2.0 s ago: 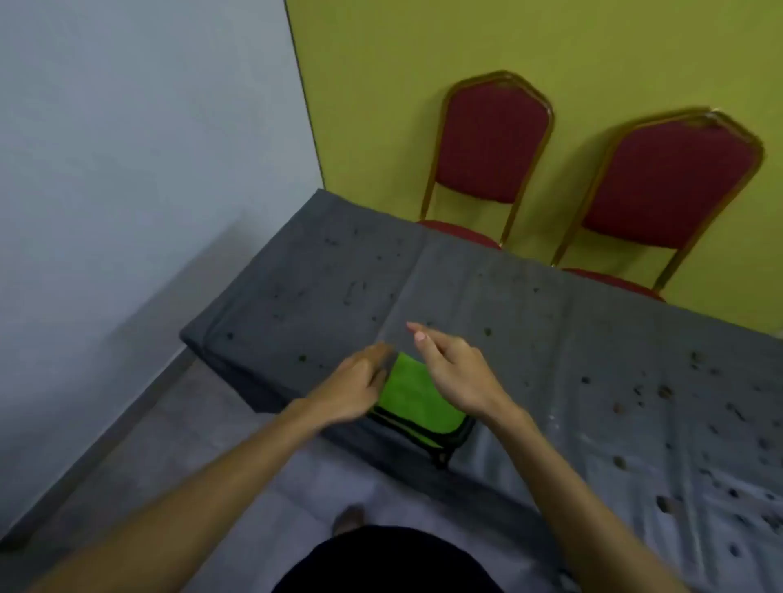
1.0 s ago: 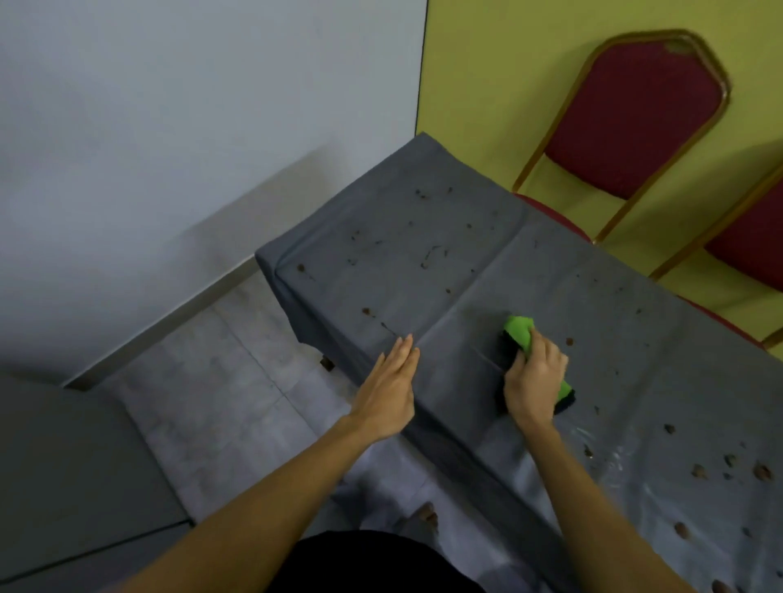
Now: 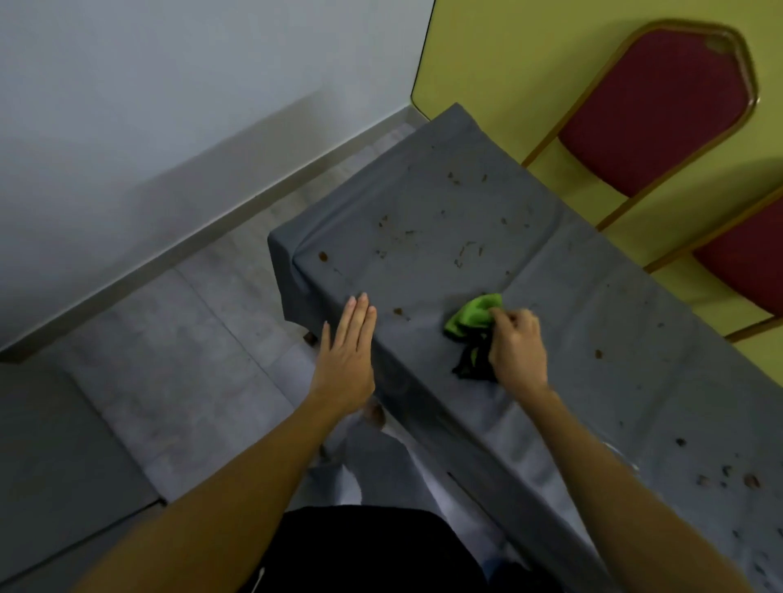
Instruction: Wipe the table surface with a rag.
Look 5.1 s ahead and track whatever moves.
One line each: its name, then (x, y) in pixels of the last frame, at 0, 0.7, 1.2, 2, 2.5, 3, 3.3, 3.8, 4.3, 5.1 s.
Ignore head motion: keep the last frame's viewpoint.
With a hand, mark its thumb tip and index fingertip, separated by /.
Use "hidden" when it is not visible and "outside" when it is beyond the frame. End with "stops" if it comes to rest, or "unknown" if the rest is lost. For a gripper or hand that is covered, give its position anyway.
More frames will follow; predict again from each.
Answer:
green rag with black edging: (475, 330) (478, 267) (436, 277) (434, 227) (355, 242) (321, 242) (392, 187) (338, 222) (327, 238) (444, 148)
left hand: (366, 365)/(364, 308) (368, 353)/(371, 309) (362, 357)/(369, 312) (331, 320)/(323, 268) (323, 322)/(324, 273) (312, 301)/(312, 273) (310, 296)/(311, 270) (310, 308)/(310, 278) (321, 302)/(318, 270) (375, 265)/(368, 224)
right hand: (504, 340)/(501, 318) (484, 280)/(483, 266) (440, 292)/(435, 280) (449, 246)/(440, 231) (377, 262)/(365, 248) (332, 262)/(325, 250) (402, 197)/(396, 188) (351, 228)/(350, 219) (348, 251)/(336, 237) (455, 163)/(445, 151)

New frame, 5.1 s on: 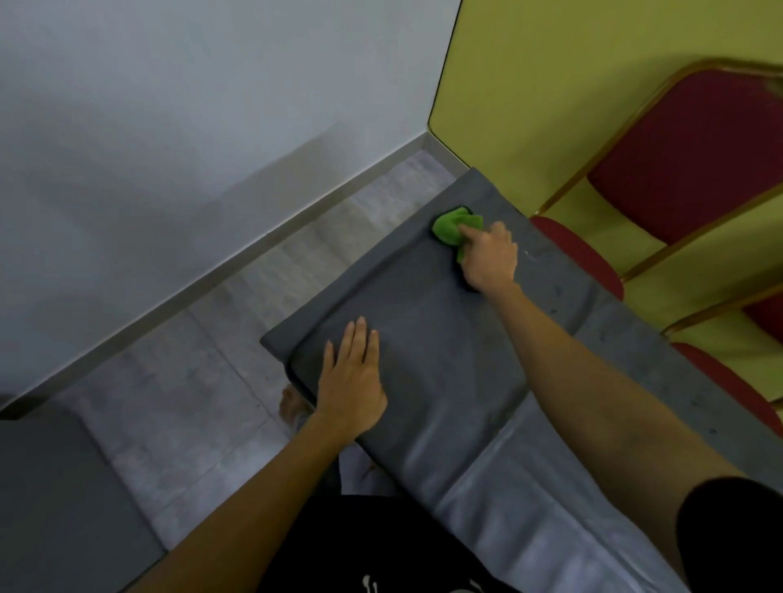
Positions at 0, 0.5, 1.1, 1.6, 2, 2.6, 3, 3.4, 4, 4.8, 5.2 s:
green rag with black edging: (458, 232) (473, 216) (475, 225) (445, 262) (540, 295) (482, 338) (513, 352) (581, 394) (530, 431) (615, 441) (480, 441)
left hand: (378, 373)/(371, 323) (402, 331)/(395, 294) (402, 331)/(395, 297) (401, 332)/(397, 297) (403, 329)/(397, 292) (403, 332)/(398, 293) (415, 355)/(410, 316) (430, 409)/(419, 364) (452, 427)/(446, 386) stops
right hand: (470, 246)/(459, 230) (489, 227)/(483, 215) (487, 238)/(485, 216) (460, 263)/(463, 254) (556, 313)/(554, 287) (496, 358)/(493, 331) (524, 358)/(528, 341) (600, 418)/(597, 387) (551, 459)/(538, 422) (635, 467)/(639, 432) (487, 464)/(483, 441)

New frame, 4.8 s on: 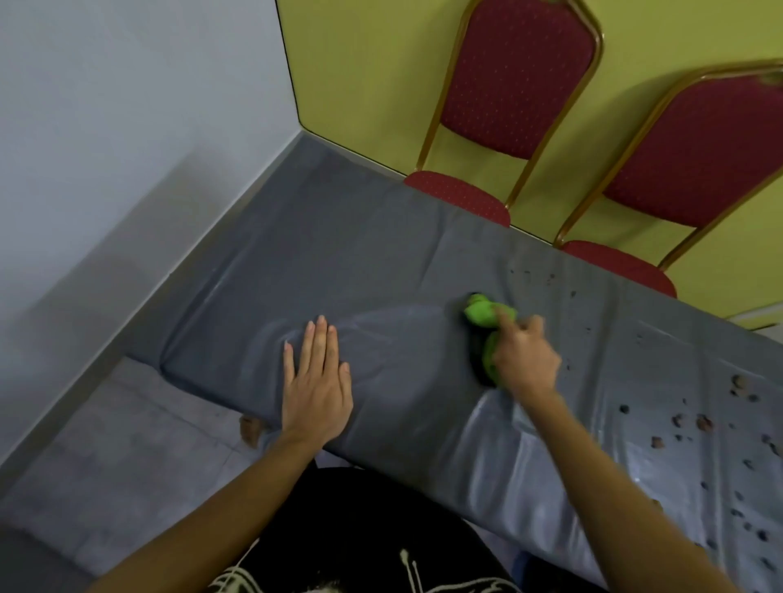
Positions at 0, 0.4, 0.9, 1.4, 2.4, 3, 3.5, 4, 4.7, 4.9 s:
green rag with black edging: (487, 326) (358, 367) (448, 349) (375, 369) (467, 224) (458, 207) (435, 207) (411, 248) (457, 268) (563, 284)
left hand: (341, 366)/(325, 331) (340, 369)/(323, 332) (341, 367)/(326, 332) (340, 372)/(324, 333) (354, 289)/(334, 262) (353, 288)/(335, 260) (351, 290)/(332, 262) (404, 299)/(385, 272) (410, 310)/(394, 279) (411, 310)/(394, 279)
right hand: (507, 341)/(503, 311) (368, 384)/(363, 367) (457, 342)/(453, 321) (392, 400)/(385, 365) (479, 246)/(484, 225) (469, 216)/(469, 201) (442, 219)/(430, 195) (410, 274)/(403, 255) (455, 290)/(448, 270) (567, 298)/(566, 273)

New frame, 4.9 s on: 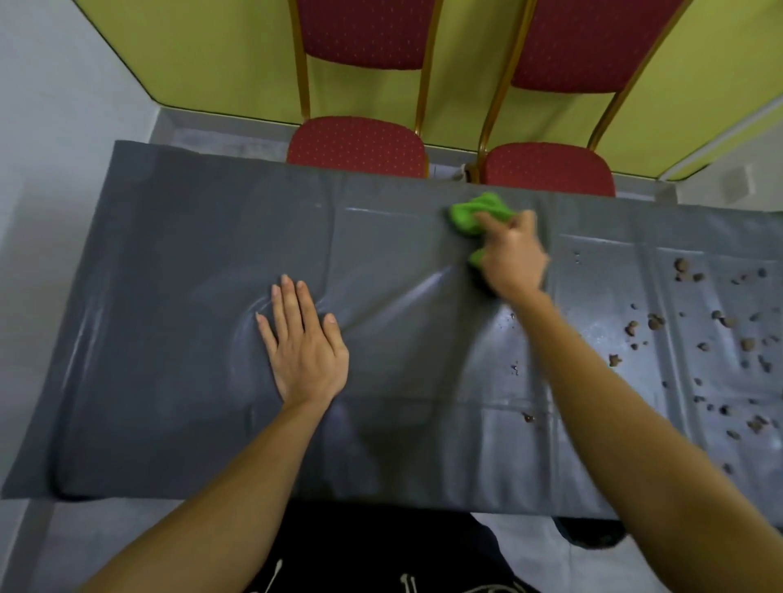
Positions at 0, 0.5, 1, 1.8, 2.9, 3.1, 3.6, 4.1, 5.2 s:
green rag with black edging: (482, 227) (371, 323) (444, 308) (391, 408) (527, 407) (508, 400) (461, 432) (458, 446) (685, 409)
left hand: (324, 318)/(292, 288) (324, 325)/(296, 290) (324, 333)/(300, 294) (342, 444)/(325, 402) (315, 462)/(298, 420) (314, 463)/(297, 418) (315, 462)/(297, 418) (441, 482)/(426, 426) (528, 438)/(497, 392)
right hand: (490, 243)/(482, 213) (368, 348)/(361, 318) (446, 327)/(443, 300) (389, 433)/(390, 393) (560, 430)/(551, 385) (516, 415)/(516, 381) (491, 453)/(488, 404) (462, 468)/(449, 424) (701, 423)/(700, 380)

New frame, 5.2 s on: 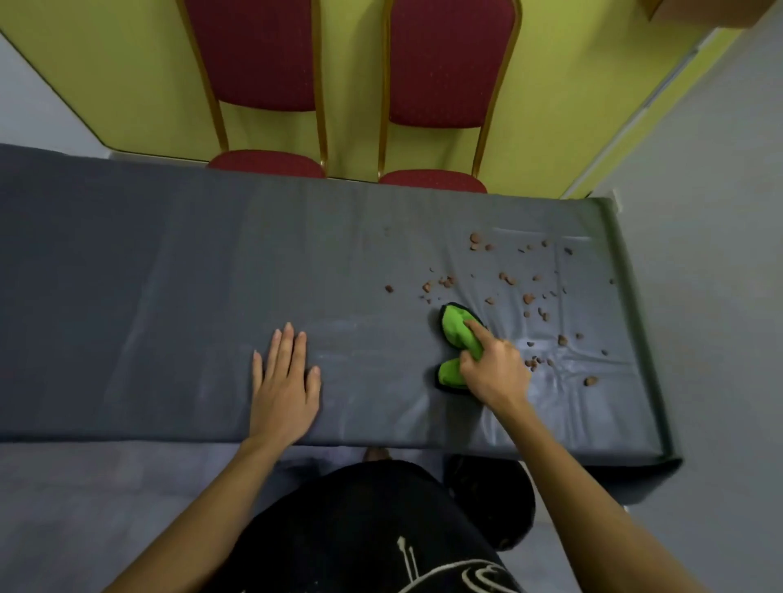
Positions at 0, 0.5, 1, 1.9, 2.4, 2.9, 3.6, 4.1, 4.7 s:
green rag with black edging: (458, 344) (343, 359) (390, 313) (402, 289) (301, 237) (396, 222) (360, 242) (460, 305) (490, 207)
left hand: (311, 368)/(296, 335) (309, 370)/(296, 334) (302, 340)/(304, 307) (307, 317)/(298, 285) (307, 326)/(297, 304) (334, 316)/(311, 278) (357, 301)/(337, 288) (360, 300)/(339, 270) (388, 283)/(361, 264)
right hand: (467, 353)/(470, 319) (356, 382)/(351, 350) (397, 319)/(406, 292) (412, 287)/(425, 284) (301, 255)/(301, 231) (407, 225)/(404, 213) (359, 253)/(368, 235) (466, 293)/(477, 283) (495, 200)/(481, 191)

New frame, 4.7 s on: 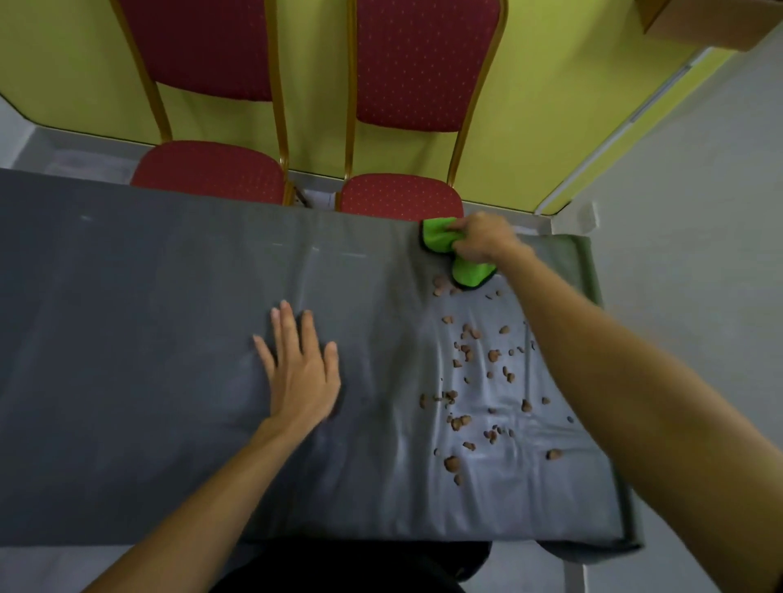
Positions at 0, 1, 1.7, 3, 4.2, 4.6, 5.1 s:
green rag with black edging: (455, 249) (516, 286) (589, 231) (541, 433) (531, 350) (477, 336) (432, 313)
left hand: (329, 345)/(301, 315) (373, 357)/(350, 321) (374, 358)/(349, 322) (372, 361)/(350, 323) (388, 354)/(389, 358) (321, 386)/(315, 348) (320, 386)/(314, 350)
right hand: (461, 244)/(446, 228) (534, 299)/(515, 276) (607, 226)/(590, 210) (554, 448)/(536, 407) (545, 356)/(530, 343) (495, 355)/(483, 329) (455, 327)/(441, 299)

